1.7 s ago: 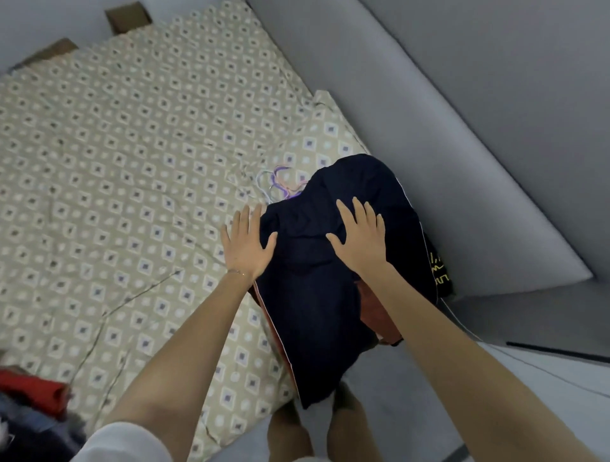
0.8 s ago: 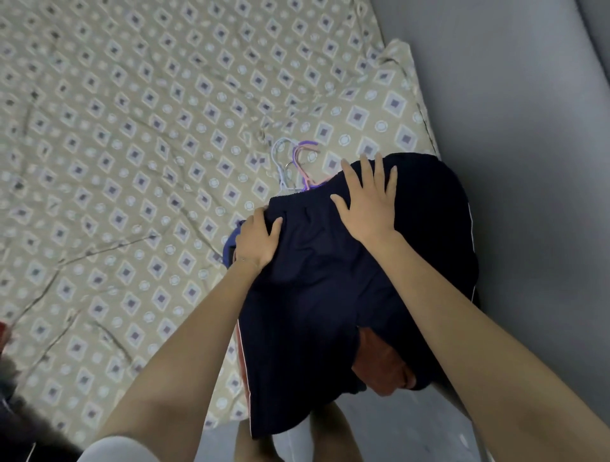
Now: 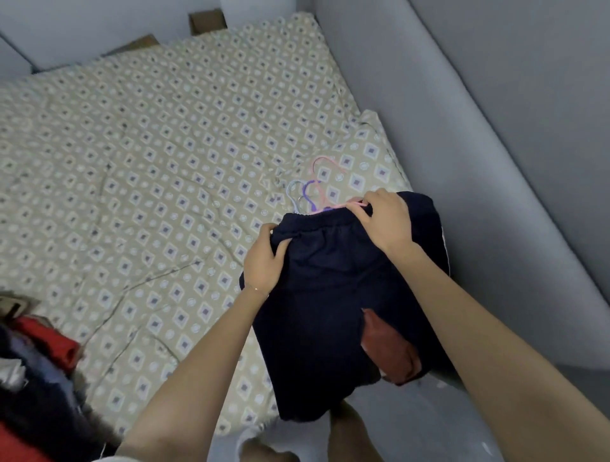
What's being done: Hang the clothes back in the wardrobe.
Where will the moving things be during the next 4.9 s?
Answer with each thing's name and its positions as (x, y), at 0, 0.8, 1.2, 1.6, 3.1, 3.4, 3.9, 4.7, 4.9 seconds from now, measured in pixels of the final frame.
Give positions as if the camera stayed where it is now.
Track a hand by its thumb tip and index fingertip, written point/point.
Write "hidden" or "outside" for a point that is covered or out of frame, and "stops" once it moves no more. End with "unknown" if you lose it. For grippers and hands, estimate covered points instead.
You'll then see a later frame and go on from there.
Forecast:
navy trousers on pink hanger: (332, 281) outside outside outside hidden hidden hidden hidden hidden
left hand: (287, 235)/(278, 230) outside unknown
right hand: (348, 201)/(363, 213) outside unknown

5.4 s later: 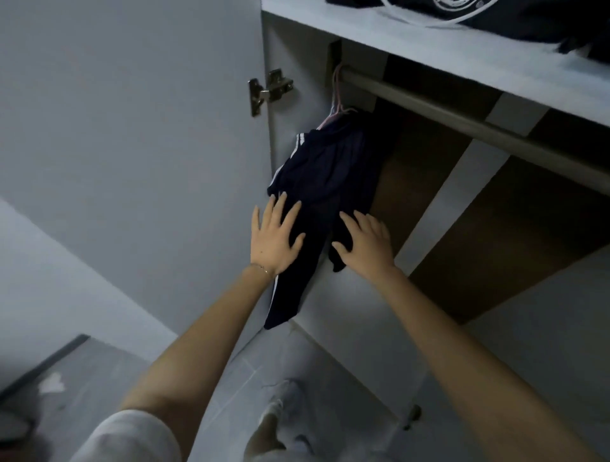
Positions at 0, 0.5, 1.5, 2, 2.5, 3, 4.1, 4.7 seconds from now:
left hand: (301, 235)/(296, 204) (99, 365)/(82, 333) unknown
right hand: (335, 243)/(344, 214) (143, 342)/(141, 303) outside outside outside outside outside outside

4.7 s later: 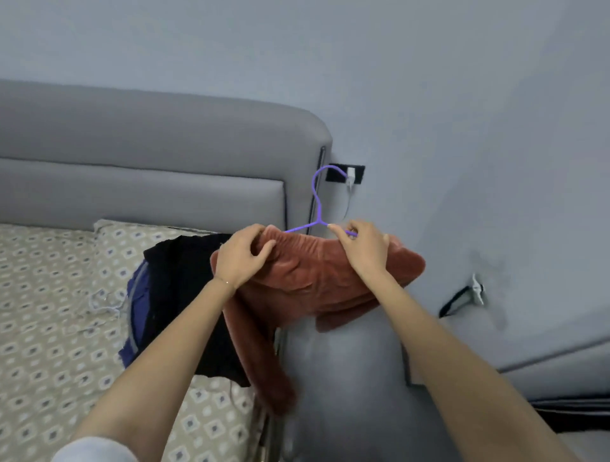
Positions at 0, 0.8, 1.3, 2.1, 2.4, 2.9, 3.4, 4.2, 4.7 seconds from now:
rust velvet trousers on purple hanger: (307, 281) (533, 392) outside outside outside outside outside outside outside
left hand: (273, 240)/(266, 236) outside/(577, 331) outside outside outside outside outside outside outside
right hand: (331, 224)/(347, 239) outside outside outside outside outside outside outside outside

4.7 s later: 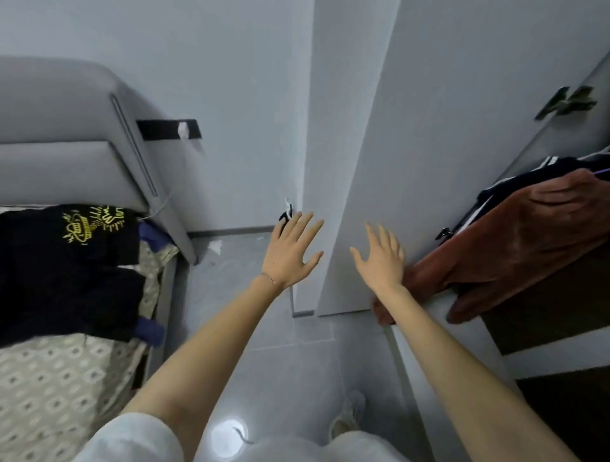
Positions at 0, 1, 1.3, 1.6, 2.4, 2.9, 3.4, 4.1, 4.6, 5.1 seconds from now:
black shorts with yellow print on grey hanger: (62, 276) (62, 276) (62, 276) (62, 276) (62, 276) (62, 276) (53, 277) outside (11, 243) (131, 248)
left hand: (321, 250)/(318, 223) outside outside outside outside outside outside outside outside (69, 199)/(67, 208)
right hand: (354, 248)/(370, 224) (41, 242)/(38, 213) outside outside outside outside outside outside outside/(14, 179) (148, 190)/(164, 206)

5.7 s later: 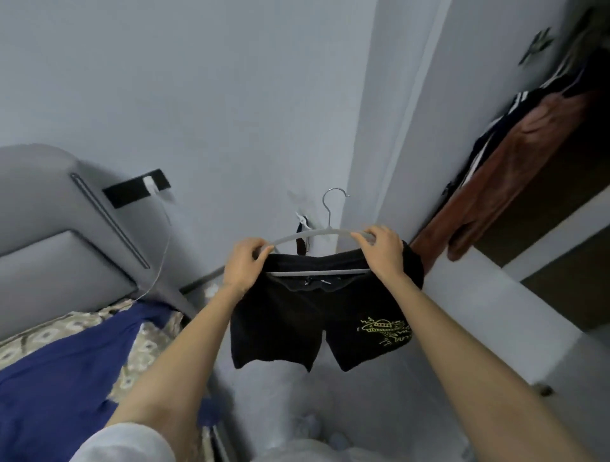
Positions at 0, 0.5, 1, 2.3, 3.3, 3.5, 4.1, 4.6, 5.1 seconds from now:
black shorts with yellow print on grey hanger: (319, 310) (410, 283) (494, 280) (522, 173) (515, 173) (513, 176) (513, 176) (513, 176) hidden
left hand: (271, 246)/(268, 256) (403, 227)/(394, 230) (538, 193)/(525, 196) (562, 97)/(553, 105) (539, 123)/(529, 107) (522, 156)/(512, 137) (395, 236)/(375, 220) (205, 351)/(177, 332) outside
right hand: (353, 233)/(362, 241) (495, 231)/(497, 238) outside outside (590, 163)/(609, 144) (565, 183)/(580, 165) (421, 235)/(421, 214) (261, 313)/(255, 280) (63, 423)/(48, 384)

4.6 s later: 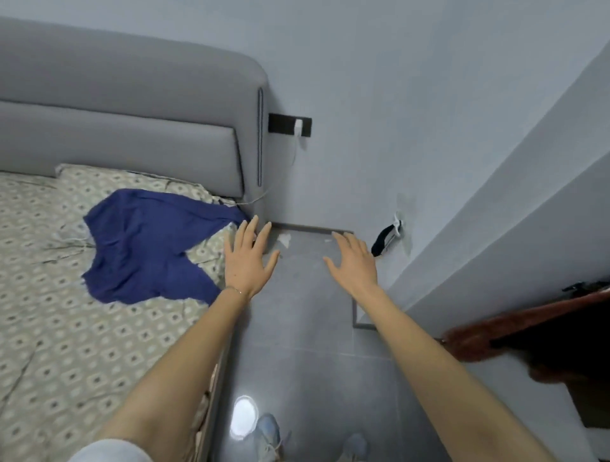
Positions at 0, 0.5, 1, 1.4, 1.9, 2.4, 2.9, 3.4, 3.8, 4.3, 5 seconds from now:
blue trousers on white hanger: (148, 246) (148, 246) (148, 246) (148, 246) (148, 246) (148, 255) (105, 231) (82, 205) (118, 202) (210, 208) (396, 282)
left hand: (276, 250)/(266, 227) (119, 244)/(104, 228) (47, 233)/(26, 231) (52, 246)/(24, 247) (85, 271)/(67, 274) (88, 271)/(93, 274) (32, 231)/(33, 237) (2, 188)/(4, 188) (31, 159)/(30, 171) (143, 139)/(138, 151) (390, 202)/(384, 205)
right hand: (327, 256)/(338, 232) (180, 230)/(185, 203) (106, 208)/(105, 188) (88, 213)/(82, 197) (92, 229)/(86, 219) (105, 230)/(107, 225) (61, 188)/(74, 187) (55, 141)/(77, 146) (104, 127)/(125, 136) (216, 135)/(231, 148) (475, 225)/(488, 245)

